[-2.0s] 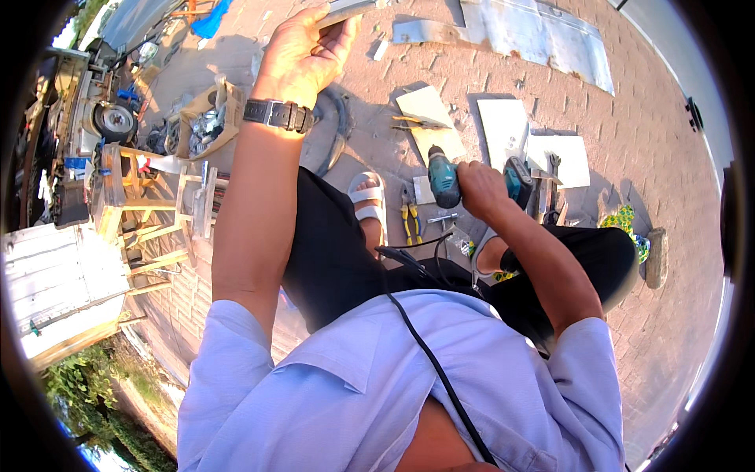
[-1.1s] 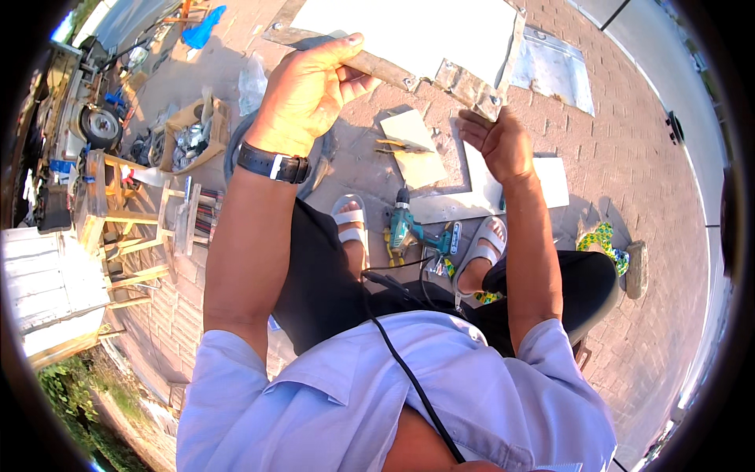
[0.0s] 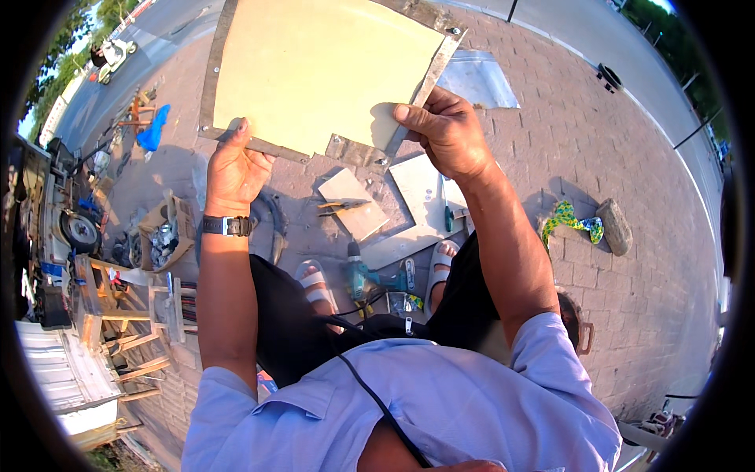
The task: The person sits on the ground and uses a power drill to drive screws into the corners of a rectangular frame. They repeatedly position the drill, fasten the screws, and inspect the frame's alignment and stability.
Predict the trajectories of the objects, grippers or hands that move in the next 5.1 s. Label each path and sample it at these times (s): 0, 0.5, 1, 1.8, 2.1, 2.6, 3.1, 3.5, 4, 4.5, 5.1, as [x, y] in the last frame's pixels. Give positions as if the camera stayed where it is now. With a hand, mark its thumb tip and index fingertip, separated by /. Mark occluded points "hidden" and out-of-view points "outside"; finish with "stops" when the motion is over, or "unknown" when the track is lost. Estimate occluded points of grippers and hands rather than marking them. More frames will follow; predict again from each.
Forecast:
rectangular metal-framed panel with one cream face: [327, 71] [328, 72] [322, 90] [324, 78] [309, 97] [294, 117] [321, 122] [324, 132] [331, 124] [326, 147] [334, 187]
left hand: [238, 125]/[252, 103] [242, 124]/[255, 105] [237, 120]/[251, 106] [247, 114]/[261, 109] [225, 102]/[274, 105] [247, 112]/[253, 106] [244, 119]/[258, 107] [230, 111]/[261, 96] [251, 118]/[266, 109] [262, 131]/[274, 121] [308, 167]/[307, 161]
right hand: [396, 108]/[389, 92] [398, 101]/[390, 100] [388, 96]/[380, 101] [387, 110]/[379, 92] [381, 132]/[371, 109] [388, 144]/[362, 113] [374, 112]/[380, 114] [376, 103]/[381, 109] [387, 91]/[384, 98] [384, 100]/[383, 106] [363, 148]/[380, 113]

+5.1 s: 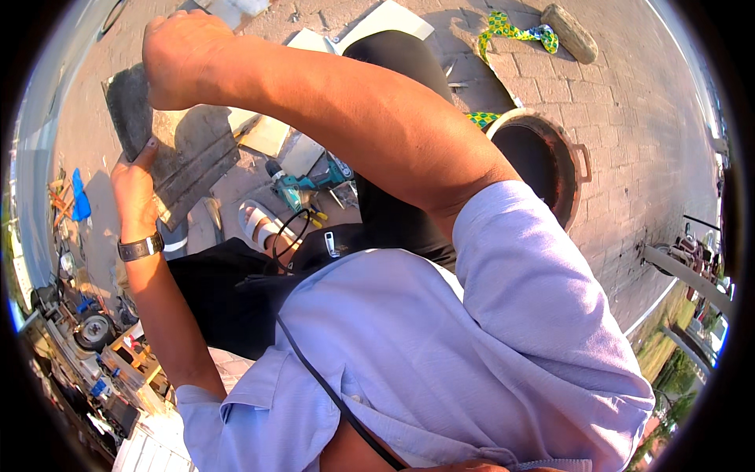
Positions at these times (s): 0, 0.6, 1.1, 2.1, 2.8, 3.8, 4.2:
rectangular metal-framed panel with one cream face: [179, 139] [163, 174] [148, 243] [143, 206] [152, 165] [137, 94] [124, 100]
left hand: [153, 138]/[153, 132] [149, 150]/[141, 154] [114, 195]/[111, 188] [121, 201]/[117, 198] [107, 191]/[115, 176] [73, 184]/[99, 146] [90, 153]/[98, 130]
right hand: [161, 90]/[167, 39] [214, 35]/outside [285, 125]/[264, 102] [351, 166]/[343, 160] [257, 138]/[259, 102] [201, 48]/[196, 56] [185, 57]/[179, 60]

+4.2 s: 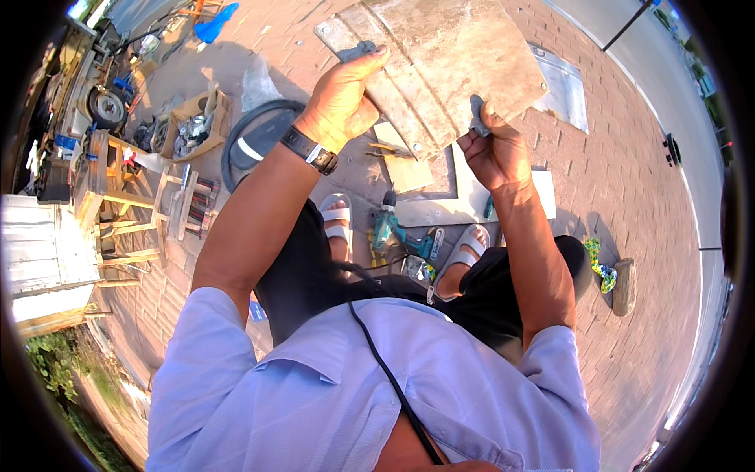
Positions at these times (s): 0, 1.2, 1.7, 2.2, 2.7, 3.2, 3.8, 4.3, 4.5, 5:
teal cordless drill: [396, 231] [396, 231] [396, 231] [396, 231] [396, 231] [396, 231] [396, 231] [396, 230] [404, 210] [431, 189]
rectangular metal-framed panel with one cream face: [434, 65] [419, 67] [404, 73] [406, 77] [387, 83] [317, 99] [308, 136] [284, 124] stops
left hand: [380, 50]/[398, 48] [360, 50]/[372, 47] [376, 65]/[379, 61] [382, 90]/[385, 77] [365, 88]/[366, 69] [302, 65]/[294, 60] [296, 74]/[307, 73] [262, 72]/[261, 77] [261, 69]/[261, 75] [257, 74]/[261, 81]
right hand: [487, 105]/[475, 95] [446, 122]/[433, 124] [416, 152]/[413, 160] [411, 172]/[416, 166] [415, 194]/[421, 184] [426, 236]/[430, 225] [428, 259]/[429, 252] [409, 248]/[408, 227] [414, 237]/[417, 216] [435, 203]/[441, 196]

